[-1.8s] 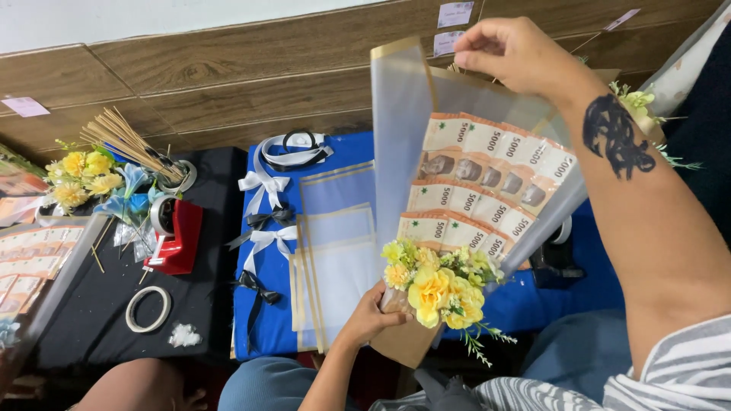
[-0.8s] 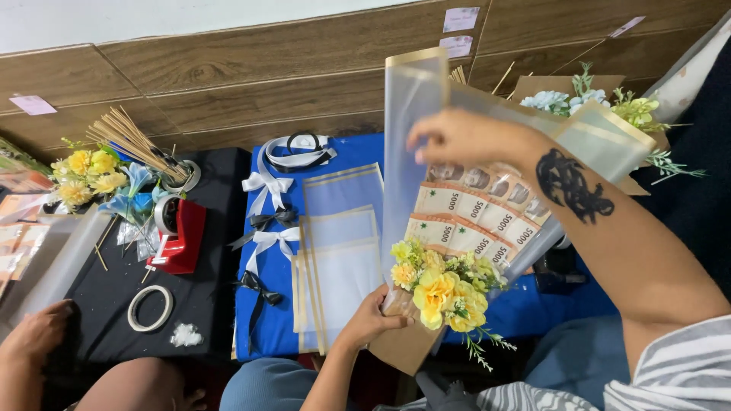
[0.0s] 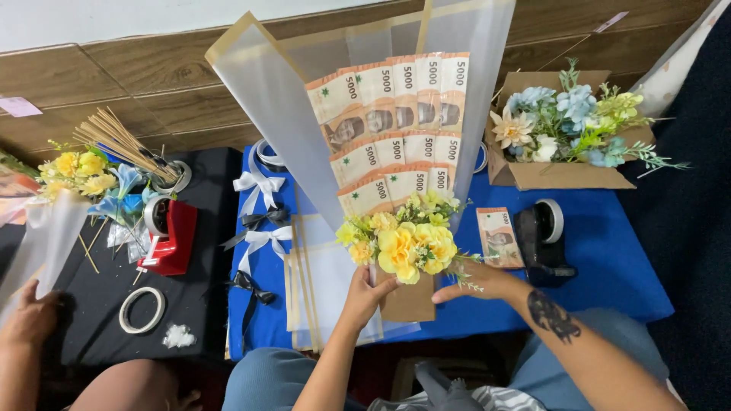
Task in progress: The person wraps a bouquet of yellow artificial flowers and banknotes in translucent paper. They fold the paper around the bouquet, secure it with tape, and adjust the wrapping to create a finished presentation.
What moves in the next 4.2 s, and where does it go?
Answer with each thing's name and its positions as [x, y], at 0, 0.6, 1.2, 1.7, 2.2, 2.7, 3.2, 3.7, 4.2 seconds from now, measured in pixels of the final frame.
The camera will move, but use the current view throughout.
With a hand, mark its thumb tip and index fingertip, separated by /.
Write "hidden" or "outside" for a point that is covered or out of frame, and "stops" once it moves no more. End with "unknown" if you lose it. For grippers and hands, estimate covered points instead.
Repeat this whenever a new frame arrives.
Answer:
banknote bouquet with yellow flowers: [394, 171] [395, 168] [387, 175] [418, 128] [424, 56] [422, 52] [427, 51] [425, 58] [426, 71]
large translucent gold-edged wrapping sheet: [340, 276] [340, 276] [340, 276] [340, 276] [340, 276] [340, 276] [340, 276] [340, 276] [326, 248]
left hand: [405, 280]/[389, 265] [334, 192]/[311, 162] [228, 102]/[213, 88] [274, 175]/[249, 157] [377, 263]/[369, 247] [381, 268]/[376, 254] [384, 276]/[378, 261] [351, 275]/[345, 263] [322, 281]/[310, 274]
right hand: [431, 302]/[420, 250] [416, 283]/[412, 246] [418, 284]/[414, 242] [430, 233]/[431, 203] [415, 150]/[427, 132] [415, 140]/[429, 113] [416, 141]/[433, 126] [418, 147]/[453, 124] [391, 247]/[402, 245]

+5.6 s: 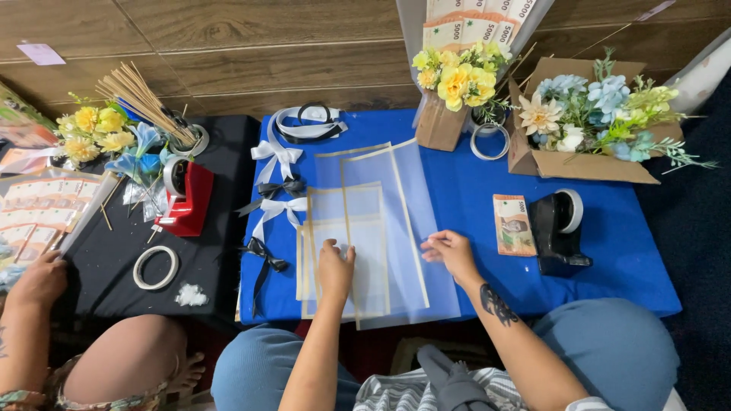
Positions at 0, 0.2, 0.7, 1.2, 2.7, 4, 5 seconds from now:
large translucent gold-edged wrapping sheet: [386, 231] [376, 234] [365, 235] [398, 241] [436, 235] [443, 235] [434, 236]
left hand: [352, 250]/[334, 244] [349, 253]/[344, 250] [330, 253]/[328, 247] [347, 254]/[346, 249] [428, 292]/[416, 261] [434, 294]/[427, 265] [435, 299]/[416, 265]
right hand: [430, 240]/[429, 236] [418, 239]/[416, 240] [408, 231]/[402, 236] [461, 259]/[455, 251] [428, 275]/[430, 273] [443, 263]/[432, 253] [436, 266]/[423, 255]

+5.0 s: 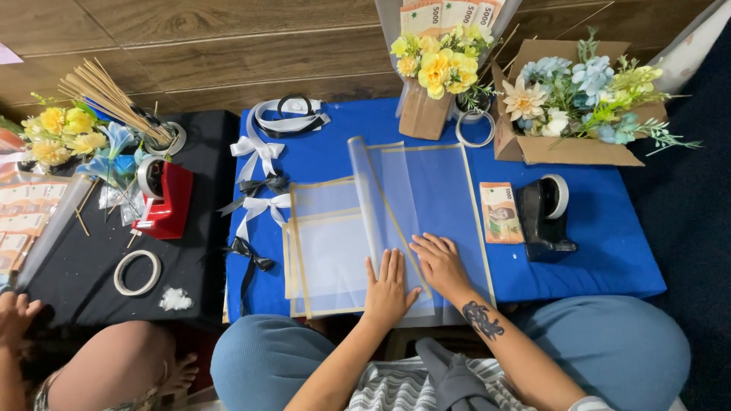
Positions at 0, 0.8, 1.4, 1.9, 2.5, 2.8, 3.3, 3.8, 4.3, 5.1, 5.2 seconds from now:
strip of clear tape: hidden hidden hidden hidden hidden hidden hidden [559, 231] [560, 242] [558, 250] [558, 250]
right hand: [422, 256]/[409, 246] [420, 256]/[409, 246] [421, 256]/[408, 247] [420, 256]/[408, 247] [420, 254]/[407, 246] [491, 223]/[489, 216] [578, 231]/[579, 228] [563, 238]/[564, 237] [570, 244]/[573, 243] [566, 253]/[567, 252] [565, 253]/[567, 253]

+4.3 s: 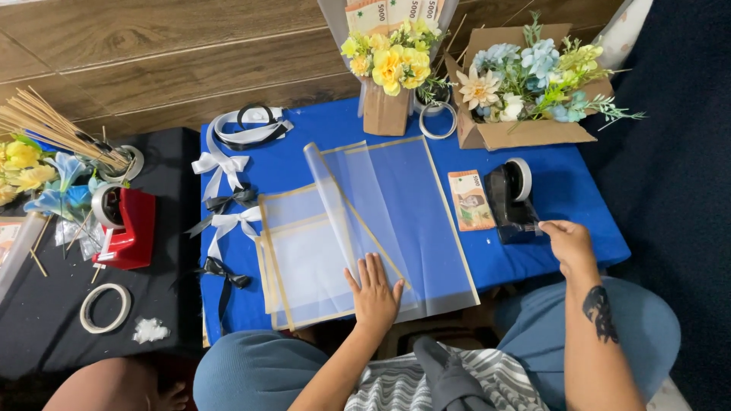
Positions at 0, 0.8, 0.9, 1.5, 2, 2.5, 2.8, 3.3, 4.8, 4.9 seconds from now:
strip of clear tape: [531, 224] [530, 232] [530, 232] [529, 230] [505, 241] hidden hidden hidden hidden hidden
right hand: [540, 225]/[543, 223] [537, 233]/[539, 233] [537, 234]/[539, 233] [536, 234]/[538, 234] [510, 244]/[505, 248] [395, 238]/[387, 223] [395, 242]/[388, 224] [395, 242]/[387, 224] [384, 234]/[383, 238] [383, 234]/[384, 238]

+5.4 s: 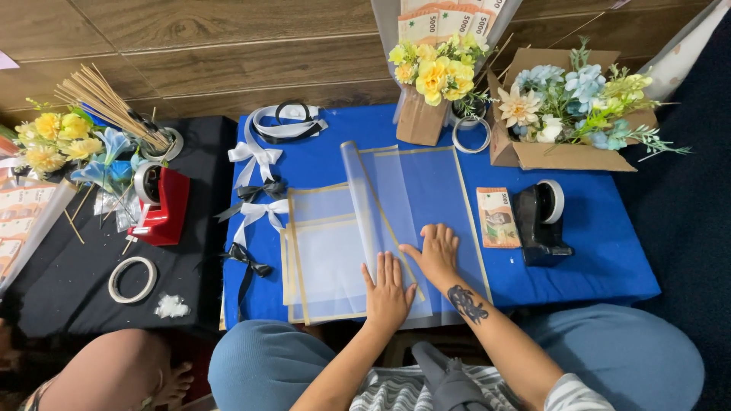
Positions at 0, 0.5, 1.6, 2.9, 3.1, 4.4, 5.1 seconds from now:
large translucent gold-edged wrapping sheet: [415, 232] [412, 234] [393, 237] [405, 234] stops
left hand: [417, 286]/[397, 261] [410, 288]/[389, 263] [398, 302]/[393, 271] [422, 298]/[413, 274] [423, 301]/[415, 274] [381, 279]/[377, 252] [384, 291]/[382, 265]
right hand: [401, 250]/[425, 237] [460, 259]/[482, 250] [429, 251]/[449, 241] [441, 255]/[450, 231] [434, 261]/[444, 238] [432, 267]/[443, 243] [429, 267]/[441, 242]

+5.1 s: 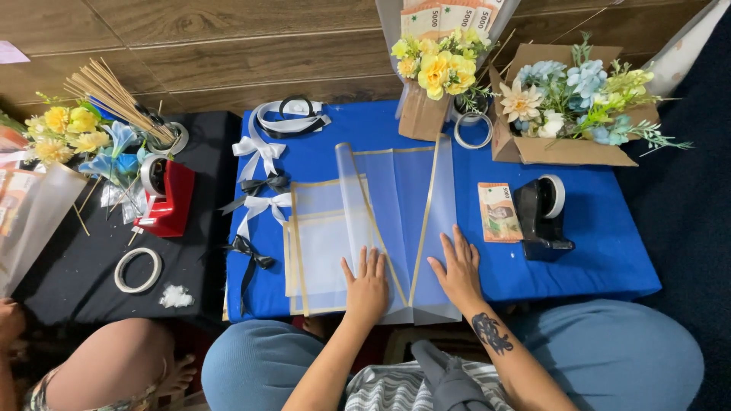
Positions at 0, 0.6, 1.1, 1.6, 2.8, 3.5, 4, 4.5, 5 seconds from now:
strip of clear tape: hidden hidden hidden hidden [557, 244] [557, 246] [554, 252] [464, 250] [417, 256]
left hand: [384, 281]/[383, 256] [422, 299]/[418, 270] stops
right hand: [429, 258]/[442, 234] [429, 258]/[441, 234] [428, 259]/[441, 234] [444, 251]/[457, 229] [563, 247]/[571, 248] [567, 247]/[561, 252] [559, 250]/[560, 253] [466, 249]/[463, 247] [418, 254]/[417, 254]

